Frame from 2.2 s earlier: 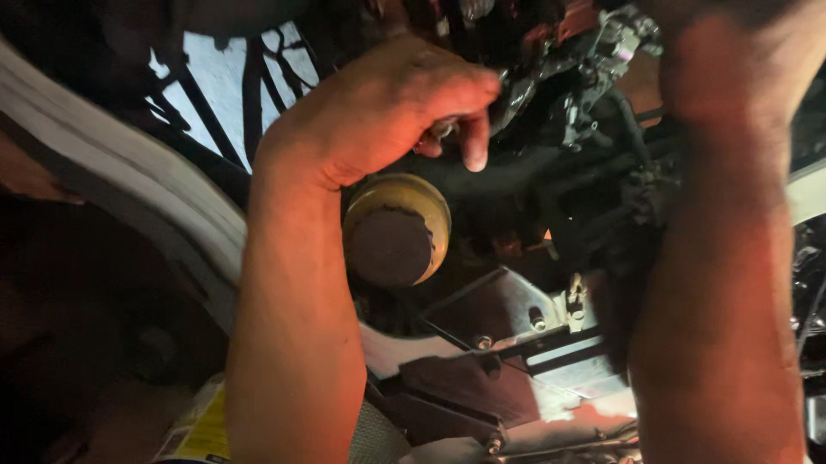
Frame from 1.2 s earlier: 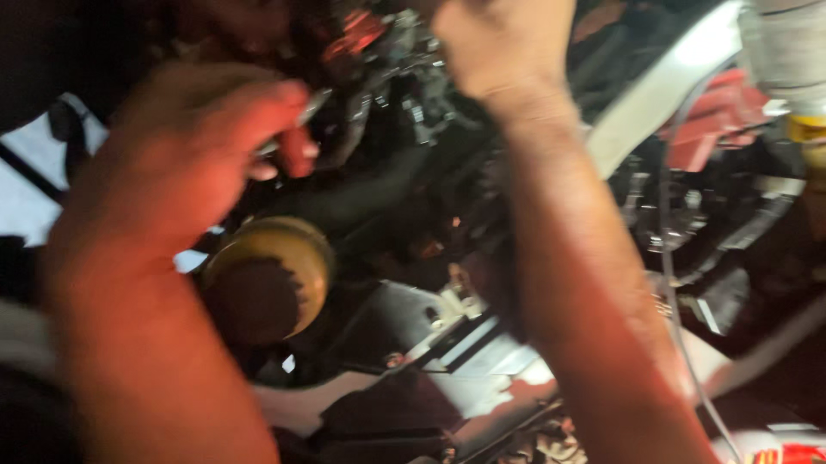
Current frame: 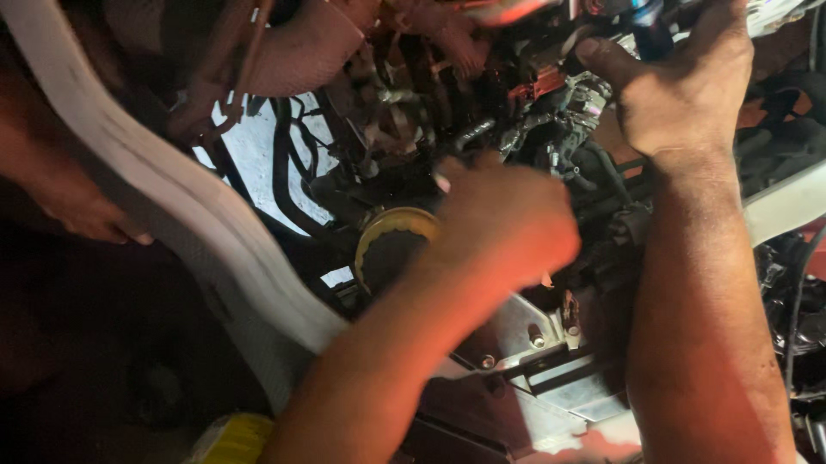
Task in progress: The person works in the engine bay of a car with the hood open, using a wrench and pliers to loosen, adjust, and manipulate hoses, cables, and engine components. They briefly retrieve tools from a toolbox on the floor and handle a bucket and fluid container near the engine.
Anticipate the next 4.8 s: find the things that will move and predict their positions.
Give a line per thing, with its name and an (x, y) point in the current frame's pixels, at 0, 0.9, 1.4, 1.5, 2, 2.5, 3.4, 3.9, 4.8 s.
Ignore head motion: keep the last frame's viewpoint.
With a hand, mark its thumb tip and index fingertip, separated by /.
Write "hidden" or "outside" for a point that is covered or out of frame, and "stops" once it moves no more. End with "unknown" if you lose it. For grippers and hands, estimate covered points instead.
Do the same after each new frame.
small metal wrench: (470, 137) (471, 141) (477, 140) (480, 138) (483, 136) (471, 147) (462, 158) (454, 166) (463, 140)
blue-handled screwdriver: (648, 18) (652, 33) (664, 41) (665, 40) (668, 42) hidden hidden hidden hidden
left hand: (547, 223)/(535, 217) (469, 153)/(449, 174) (482, 151)/(464, 172) (487, 153)/(464, 173) (492, 154)/(463, 172) (452, 162)/(448, 173) (415, 178)/(419, 170) (404, 190)/(417, 180) (470, 222)/(444, 156)
right hand: (597, 67)/(662, 6) (604, 71)/(652, 24) (620, 74)/(650, 23) (619, 73)/(651, 23) (618, 73)/(658, 23) (617, 74)/(644, 50) unknown

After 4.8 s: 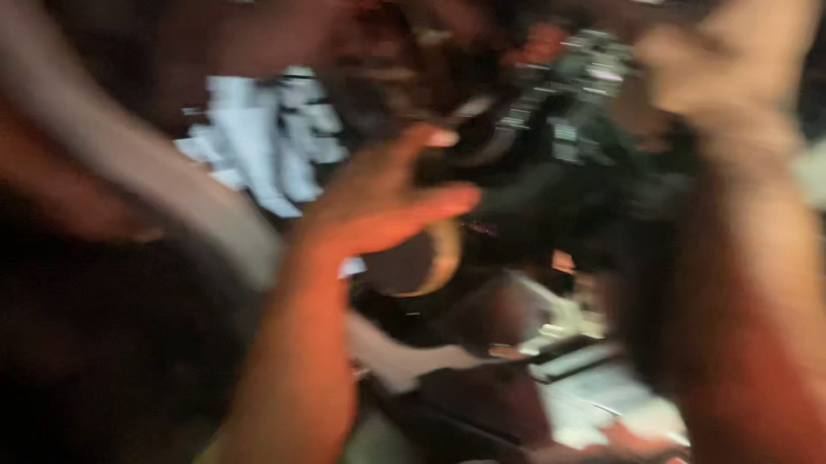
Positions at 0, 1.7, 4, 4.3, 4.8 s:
small metal wrench: (462, 113) hidden (432, 123) (440, 113) (443, 109)
left hand: (473, 203)/(444, 133) (462, 148)/(456, 137) (378, 120)/(385, 109) (394, 108)/(402, 107) (436, 137)/(410, 104)

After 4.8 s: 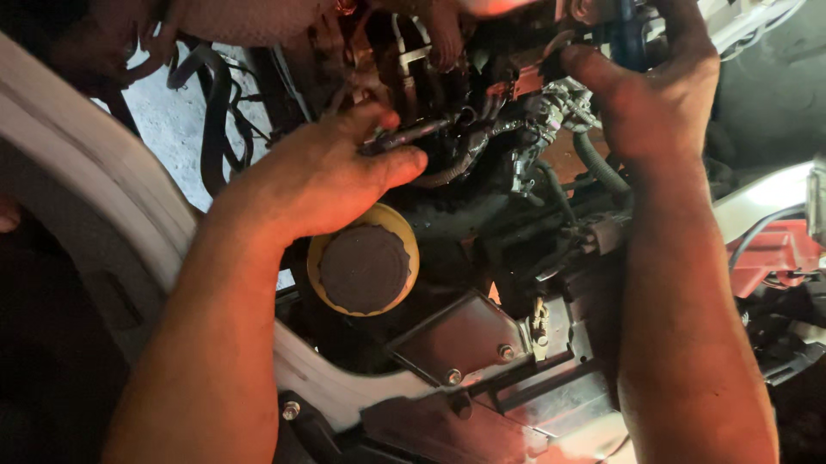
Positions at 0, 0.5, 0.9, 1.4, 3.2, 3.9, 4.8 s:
small metal wrench: (416, 133) (433, 134) (424, 116) (427, 129) (434, 132) (445, 139) (394, 125)
blue-handled screwdriver: (626, 23) (626, 43) (603, 29) (597, 28) (649, 41) hidden hidden
left hand: (414, 158)/(383, 121) (421, 186)/(402, 183) (373, 132)/(374, 151) (391, 131)/(389, 142) (395, 139)/(398, 148) (372, 123)/(382, 133) (375, 52)/(385, 81)
right hand: (574, 50)/outside (573, 64)/(643, 39) (567, 65)/(605, 57) (566, 59)/(584, 57) (588, 52)/(605, 49) unknown

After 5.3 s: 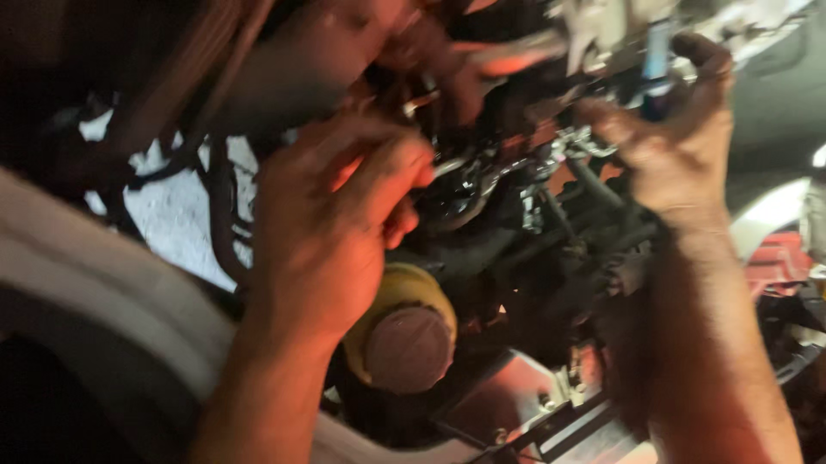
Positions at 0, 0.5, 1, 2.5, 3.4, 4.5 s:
small metal wrench: (447, 168) (460, 178) (397, 181) (438, 177) (448, 178) hidden
blue-handled screwdriver: (657, 62) (614, 84) (565, 76) (586, 76) (656, 81) (613, 51)
left hand: (406, 147)/(421, 165) (366, 169)/(380, 174) (289, 159)/(311, 171) (431, 253)/(422, 238) (447, 215)/(428, 198) (500, 133)/(497, 93)
right hand: (605, 117)/(660, 51) (568, 111)/(602, 114) (536, 125)/(558, 136) (555, 108)/(585, 107) (579, 111)/(617, 67) (551, 106)/(609, 57)

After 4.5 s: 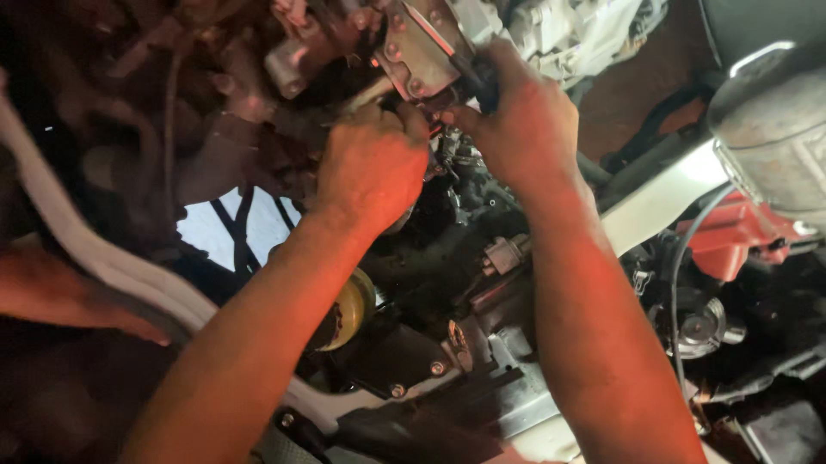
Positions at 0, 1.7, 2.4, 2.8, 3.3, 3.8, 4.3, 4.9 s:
blue-handled screwdriver: (462, 62) hidden (489, 320) outside outside outside hidden hidden
left hand: (410, 149)/(399, 120) (296, 302)/(267, 277) (300, 299)/(263, 266) (301, 296)/(268, 264) (298, 301)/(268, 267) (304, 319)/(278, 284) (277, 295)/(271, 249) (381, 154)/(364, 133)
right hand: (446, 116)/(486, 58) (548, 81)/(546, 79) (494, 309)/(482, 267) outside (459, 459)/(463, 404) (188, 349)/(163, 326) (202, 350)/(147, 334) (193, 333)/(151, 324)

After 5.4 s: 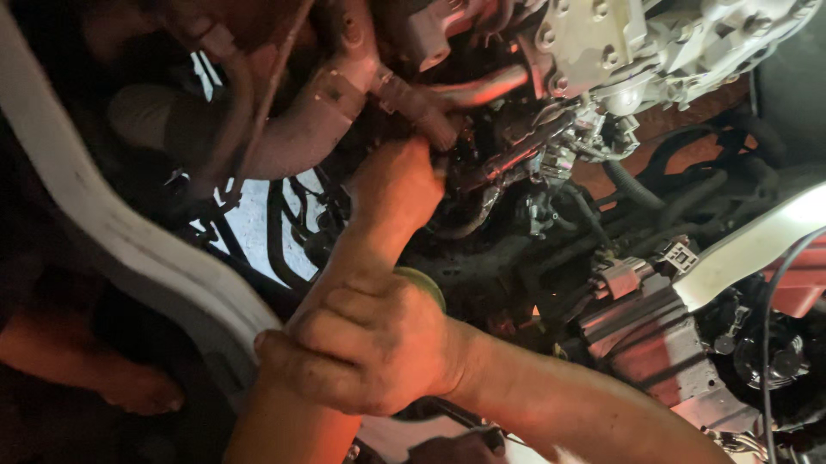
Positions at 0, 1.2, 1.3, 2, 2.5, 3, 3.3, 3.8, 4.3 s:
left hand: (443, 169)/(429, 155) (423, 165)/(403, 150) (435, 188)/(415, 177) (440, 182)/(428, 178) (483, 118)/(485, 85) (509, 41)/(490, 63) (486, 46)/(469, 52) (484, 45)/(467, 48) (476, 56)/(451, 38)
right hand: (304, 350)/(267, 334) (328, 378)/(275, 363) (332, 379)/(274, 367) (330, 383)/(273, 374) (345, 340)/(303, 292) (381, 260)/(390, 207) (380, 234)/(377, 190) (436, 190)/(440, 167) (365, 293)/(353, 263)

